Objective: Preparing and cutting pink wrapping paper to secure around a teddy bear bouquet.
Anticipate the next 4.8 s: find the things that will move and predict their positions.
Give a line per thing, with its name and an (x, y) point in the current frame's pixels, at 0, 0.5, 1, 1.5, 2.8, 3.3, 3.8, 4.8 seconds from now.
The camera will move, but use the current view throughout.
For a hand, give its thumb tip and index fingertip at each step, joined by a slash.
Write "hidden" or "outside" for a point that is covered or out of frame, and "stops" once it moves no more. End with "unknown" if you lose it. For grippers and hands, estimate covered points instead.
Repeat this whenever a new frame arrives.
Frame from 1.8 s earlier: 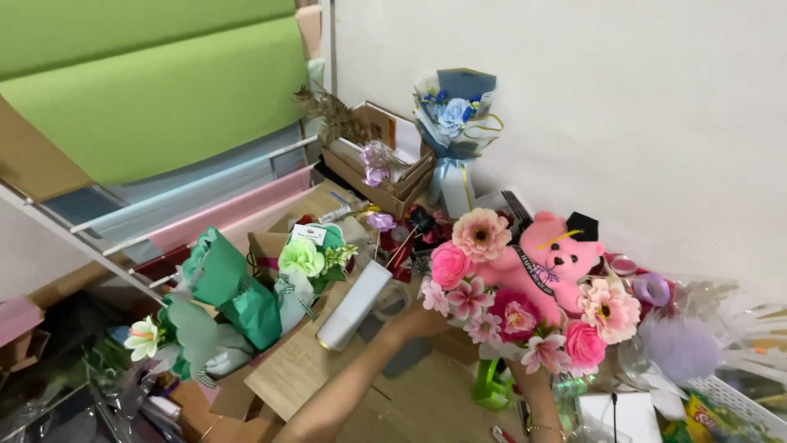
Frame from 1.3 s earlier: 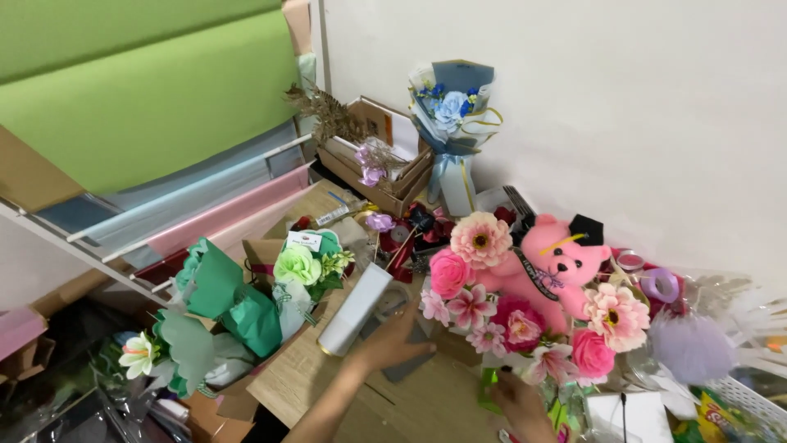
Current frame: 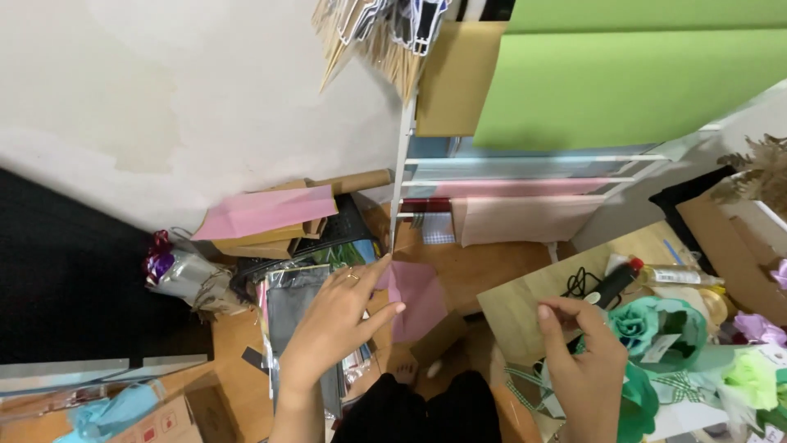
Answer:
pink gold-edged wrapping paper pack: hidden hidden hidden hidden hidden hidden (220, 272) (286, 322)
left hand: (397, 306)/(386, 255) (318, 309)/(295, 272) (269, 340)/(241, 314) (229, 409)/(200, 387) outside/(26, 399) outside/(95, 402) (247, 362)/(253, 346) (302, 342)/(298, 319)
right hand: (541, 314)/(542, 306) (482, 291)/(485, 282) (455, 282)/(455, 274) (405, 302)/(403, 297) (266, 435)/(274, 426) (282, 419)/(286, 408) (335, 361)/(335, 357) (298, 356)/(300, 346)

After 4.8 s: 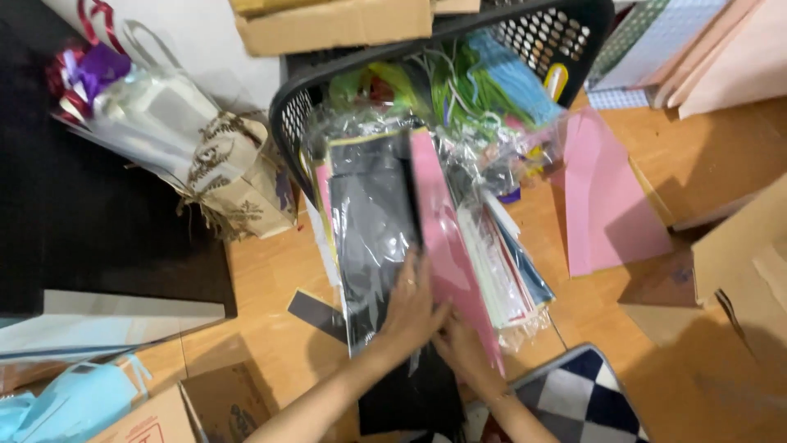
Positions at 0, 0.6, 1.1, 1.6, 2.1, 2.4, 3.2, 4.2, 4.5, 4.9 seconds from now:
black gold-edged wrapping paper pack: (384, 258) (377, 261) (359, 252) (345, 277) (346, 274) (342, 275) (380, 271) (367, 275) stops
pink gold-edged wrapping paper pack: (453, 252) (438, 256) (386, 261) (380, 275) (388, 273) (385, 274) hidden (441, 260) (443, 256) (445, 249)
white wrapping paper pack: (492, 265) (492, 265) (492, 265) (492, 265) (445, 276) (447, 272) (455, 250) (450, 246) (452, 246) hidden
red wrapping paper pack: hidden hidden hidden hidden hidden hidden (487, 269) (475, 284) (465, 264) hidden
blue wrapping paper pack: (526, 271) (526, 271) (526, 271) (526, 271) (526, 271) (526, 271) (526, 271) (526, 271) (526, 271) (495, 274)
left hand: (449, 306)/(435, 260) (385, 287)/(364, 265) (398, 284)/(378, 254) (380, 296)/(381, 257) (387, 301)/(388, 253) (385, 303)/(386, 256) (447, 297)/(452, 260) (444, 331)/(474, 288) (451, 323)/(474, 299) (439, 330)/(453, 302)
right hand: (433, 338)/(432, 318) (471, 299)/(487, 280) (397, 327)/(403, 325) (503, 301)/(513, 290) (453, 302)/(459, 296) (474, 291)/(475, 289) (453, 318)/(458, 309) (489, 321)/(498, 318) (458, 329)/(466, 312) (531, 301)/(552, 296)

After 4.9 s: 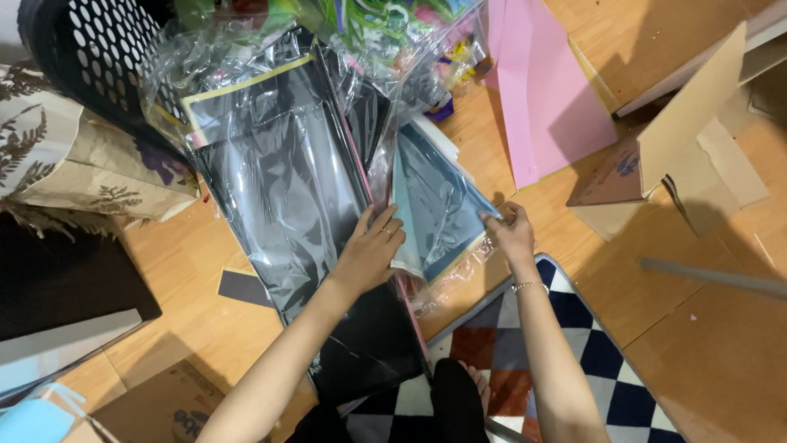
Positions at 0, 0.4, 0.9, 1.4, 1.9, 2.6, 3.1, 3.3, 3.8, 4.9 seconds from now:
black gold-edged wrapping paper pack: (301, 228) (316, 226) (302, 228) (300, 224) (300, 217) (302, 224) (294, 216) (292, 216) (292, 222) (289, 211)
pink gold-edged wrapping paper pack: (365, 191) (435, 302) (360, 175) (360, 178) (365, 172) (362, 176) (361, 179) (355, 191) hidden hidden
blue wrapping paper pack: (437, 203) (427, 202) (395, 194) (394, 187) (395, 181) (393, 181) (386, 194) (382, 197) hidden (418, 168)
dusty pink wrapping paper pack: hidden (443, 197) (443, 197) (432, 196) (434, 194) (427, 185) (433, 189) (434, 195) (423, 201) hidden
left hand: (391, 273)/(399, 241) (403, 279)/(429, 214) (412, 230)/(410, 221) (430, 227)/(415, 193) (401, 230)/(408, 208) (420, 234)/(420, 215) (404, 261)/(406, 230) (394, 255)/(399, 230) (430, 257)/(418, 213) (403, 242)/(419, 211)
right hand: (484, 217)/(506, 206) (440, 251)/(441, 243) (410, 282)/(406, 275) (459, 232)/(460, 227) (464, 209)/(471, 203) (424, 216)/(420, 220) (422, 230)/(414, 247) (424, 238)/(419, 253) (437, 242)/(448, 234) (460, 233)/(462, 222)

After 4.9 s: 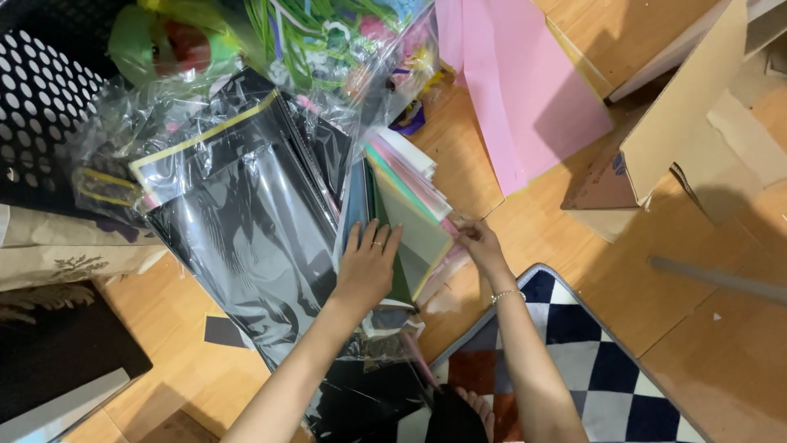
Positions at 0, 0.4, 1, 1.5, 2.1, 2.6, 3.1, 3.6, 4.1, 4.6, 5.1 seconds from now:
pink white-edged wrapping paper pack: hidden hidden (386, 186) (387, 200) (387, 197) (397, 206) (388, 200) (400, 212) (417, 198) (407, 205) (401, 218)
left hand: (388, 263)/(398, 229) (389, 267)/(398, 233) (396, 246)/(394, 216) (398, 236)/(393, 231) (395, 240)/(398, 220) (393, 246)/(395, 231) (392, 245)/(397, 225) (389, 246)/(384, 203) (406, 249)/(404, 219) (412, 259)/(410, 228) (387, 263)/(388, 241)
right hand: (453, 238)/(453, 225) (435, 223)/(443, 215) (407, 232)/(411, 227) (441, 245)/(442, 235) (412, 267)/(410, 269) (457, 249)/(454, 235) (413, 249)/(415, 244) (424, 243)/(431, 235) (430, 248)/(430, 234) (405, 258)/(409, 235) (444, 231)/(423, 223)

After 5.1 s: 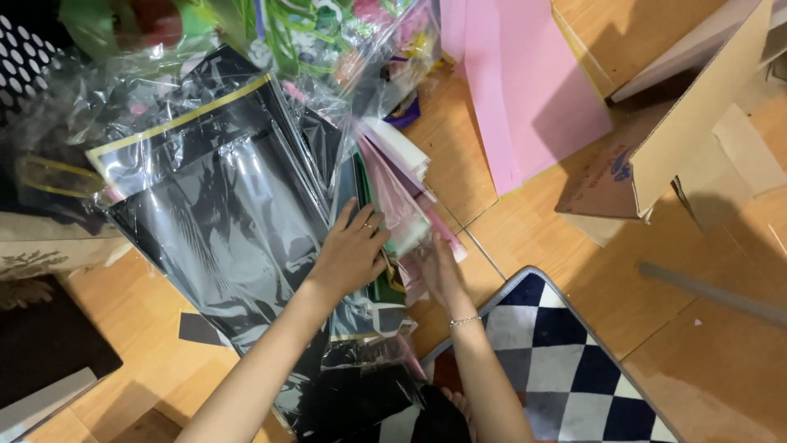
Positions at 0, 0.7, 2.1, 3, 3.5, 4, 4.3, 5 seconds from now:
black gold-edged wrapping paper pack: (243, 240) (240, 241) (212, 241) (226, 276) (238, 275) (237, 276) (233, 271) (252, 284)
pink gold-edged wrapping paper pack: hidden hidden (288, 223) (302, 227) (315, 221) (316, 218) (313, 213) hidden
blue wrapping paper pack: (344, 194) (340, 192) (320, 206) (329, 243) (342, 231) (341, 242) (341, 243) hidden
pink white-edged wrapping paper pack: (397, 209) (393, 195) (388, 196) (412, 249) (489, 265) (466, 245) (463, 239) (488, 247)
left hand: (380, 256)/(382, 233) (375, 256)/(379, 227) (354, 244)/(352, 237) (373, 251)/(373, 230) (388, 246)/(381, 215) (385, 258)/(378, 229) (392, 259)/(381, 231) (406, 234)/(396, 227)
right hand: (442, 227)/(419, 215) (406, 213)/(414, 209) (414, 208)/(422, 196) (450, 290)/(461, 292) (619, 326)/(621, 324) (568, 250)/(602, 222) (476, 191)/(492, 153) (522, 219)/(511, 203)

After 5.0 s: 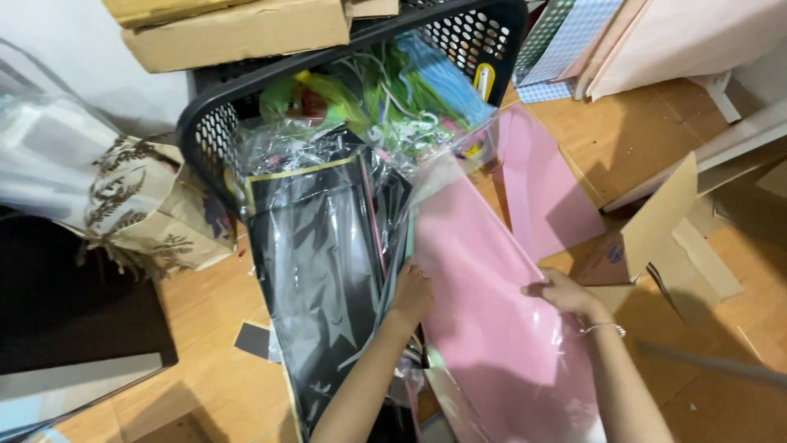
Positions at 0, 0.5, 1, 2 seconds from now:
black gold-edged wrapping paper pack: (320, 283) (329, 282) (337, 297) (337, 297)
pink white-edged wrapping paper pack: (498, 314) (557, 307) (604, 228) hidden
left hand: (432, 292)/(424, 286) (432, 292)/(427, 290) (501, 308)/(495, 280) unknown
right hand: (528, 294)/(520, 283) (611, 298)/(604, 289) (704, 263)/(706, 261) unknown

